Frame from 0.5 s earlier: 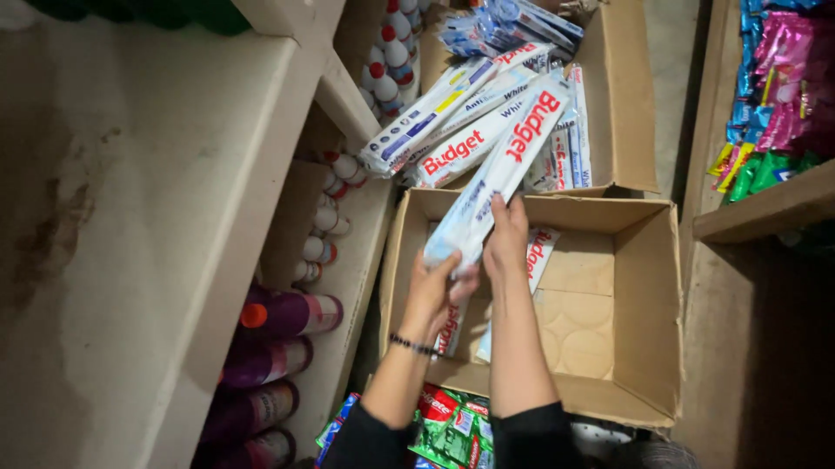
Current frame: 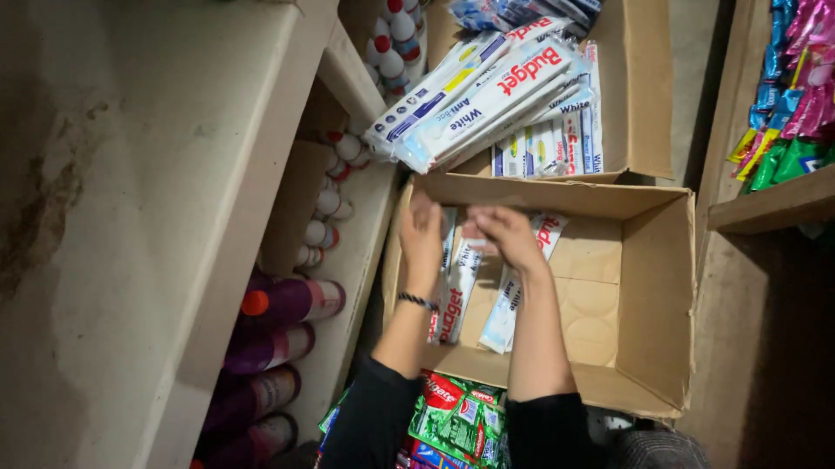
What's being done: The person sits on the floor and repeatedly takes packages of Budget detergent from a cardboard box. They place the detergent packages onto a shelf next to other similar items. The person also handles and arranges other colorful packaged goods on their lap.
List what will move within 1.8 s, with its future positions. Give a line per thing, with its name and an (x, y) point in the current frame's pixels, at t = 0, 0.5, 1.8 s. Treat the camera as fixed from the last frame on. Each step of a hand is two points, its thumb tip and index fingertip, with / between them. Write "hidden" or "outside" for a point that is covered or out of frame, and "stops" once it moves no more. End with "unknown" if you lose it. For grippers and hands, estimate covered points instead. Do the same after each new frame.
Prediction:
pair of white Budget detergent bar packs: (454, 278) (457, 275) (463, 308)
left hand: (436, 208)/(427, 200) (455, 286)/(438, 290) (453, 333)/(433, 286)
right hand: (480, 219)/(471, 212) (470, 288)/(469, 289) (482, 255)/(477, 238)

